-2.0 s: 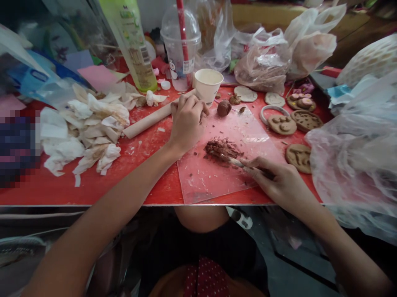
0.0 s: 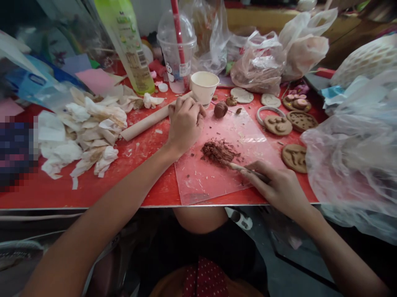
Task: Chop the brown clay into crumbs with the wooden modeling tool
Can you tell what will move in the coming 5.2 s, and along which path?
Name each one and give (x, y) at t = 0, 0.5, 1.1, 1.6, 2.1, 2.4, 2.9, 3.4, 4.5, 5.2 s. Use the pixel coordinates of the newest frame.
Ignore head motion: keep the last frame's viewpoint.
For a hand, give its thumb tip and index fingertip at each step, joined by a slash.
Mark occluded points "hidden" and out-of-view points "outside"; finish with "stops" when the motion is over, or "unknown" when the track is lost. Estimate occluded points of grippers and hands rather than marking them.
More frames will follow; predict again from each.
wooden modeling tool: (239, 168) (237, 164) (240, 159) (251, 168) (238, 158) (241, 160) (255, 148) (248, 152) (238, 141) (230, 140)
right hand: (243, 173)/(244, 175) (243, 166)/(243, 175) (246, 160)/(245, 160) (256, 170)/(265, 178) (243, 164)/(250, 170) (248, 167)/(253, 175) (264, 153)/(268, 157) (253, 151)/(265, 161) (238, 136)/(249, 143) (232, 139)/(239, 141)

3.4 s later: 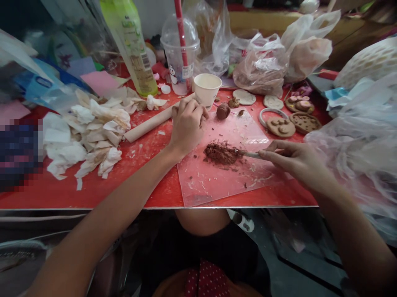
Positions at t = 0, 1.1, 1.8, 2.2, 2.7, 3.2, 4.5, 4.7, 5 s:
wooden modeling tool: (251, 154) (240, 143) (233, 142) (242, 142) (246, 159) (259, 166) (249, 162) (247, 163) (266, 158)
right hand: (256, 153)/(268, 163) (240, 137)/(252, 144) (235, 140)/(242, 143) (248, 139)/(252, 140) (255, 163)/(238, 153) (271, 174)/(254, 160) (256, 173)/(240, 155) (261, 178)/(243, 158) (280, 178)/(268, 154)

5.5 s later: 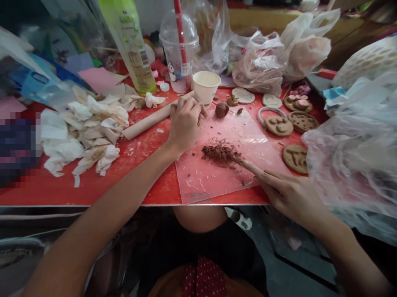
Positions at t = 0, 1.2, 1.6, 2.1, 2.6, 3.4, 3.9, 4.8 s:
wooden modeling tool: (249, 167) (232, 176) (218, 175) (228, 163) (264, 169) (217, 163) (235, 161) (232, 153)
right hand: (262, 182)/(243, 161) (244, 192)/(229, 171) (237, 194)/(216, 167) (245, 178)/(228, 160) (270, 174)/(258, 170) (228, 176)/(218, 159) (244, 162)/(247, 170) (235, 151)/(246, 159)

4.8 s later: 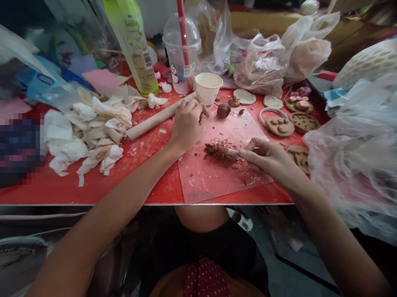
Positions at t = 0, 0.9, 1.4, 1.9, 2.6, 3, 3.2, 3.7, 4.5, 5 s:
wooden modeling tool: (234, 153) (243, 152) (263, 151) (261, 163) (250, 157) (248, 162) (256, 166) (247, 160) (262, 153) (245, 162)
right hand: (238, 151)/(249, 159) (248, 157)/(253, 161) (271, 161)/(276, 165) (275, 173)/(277, 177) (257, 161)/(263, 167) (255, 160)/(263, 170) (263, 163)/(272, 176) (253, 161)/(244, 161) (269, 157)/(264, 164) (250, 165)/(260, 176)

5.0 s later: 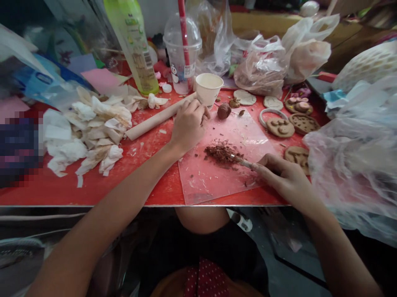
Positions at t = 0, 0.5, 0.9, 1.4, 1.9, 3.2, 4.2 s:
wooden modeling tool: (246, 163) (249, 160) (262, 168) (256, 170) (264, 171) (242, 170) (250, 160)
left hand: (202, 115)/(208, 120) (203, 114)/(208, 120) (202, 115)/(208, 120) (202, 115)/(208, 120) (203, 115)/(208, 120) (205, 110)/(210, 116) (210, 99)/(208, 108)
right hand: (252, 166)/(261, 177) (250, 160)/(258, 169) (266, 170)/(275, 180) (257, 171)/(265, 181) (270, 178)/(277, 183) (243, 175)/(248, 179) (254, 157)/(263, 168)

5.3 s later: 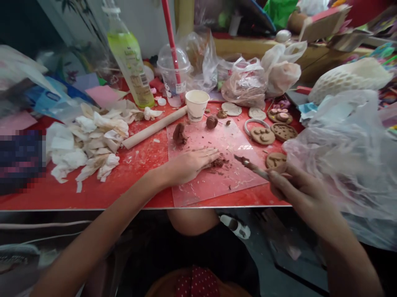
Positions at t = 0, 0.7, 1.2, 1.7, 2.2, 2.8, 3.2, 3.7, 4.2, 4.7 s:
wooden modeling tool: (259, 172) (235, 167) (292, 173) (260, 148) (226, 161) (245, 153) (267, 152) (256, 156) (273, 147) (260, 148)
large lump of brown clay: (179, 134) (179, 134) (179, 134) (179, 134) (179, 134) (179, 134) (179, 134) (187, 135) (193, 136) (182, 130)
left hand: (209, 161)/(222, 155) (208, 169)/(226, 161) (204, 167)/(215, 153) (196, 162)/(211, 163) (188, 161)/(200, 163) (194, 165)/(210, 159) (177, 134)/(196, 125) (190, 149)/(203, 139) (206, 134)/(197, 143) (187, 90)/(187, 114)
right hand: (267, 174)/(272, 187) (229, 168)/(231, 172) (306, 183)/(299, 181) (266, 154)/(261, 155) (231, 166)/(228, 165) (251, 157)/(247, 154) (266, 162)/(260, 154) (254, 166)/(250, 160) (269, 158)/(266, 162) (258, 156)/(262, 162)

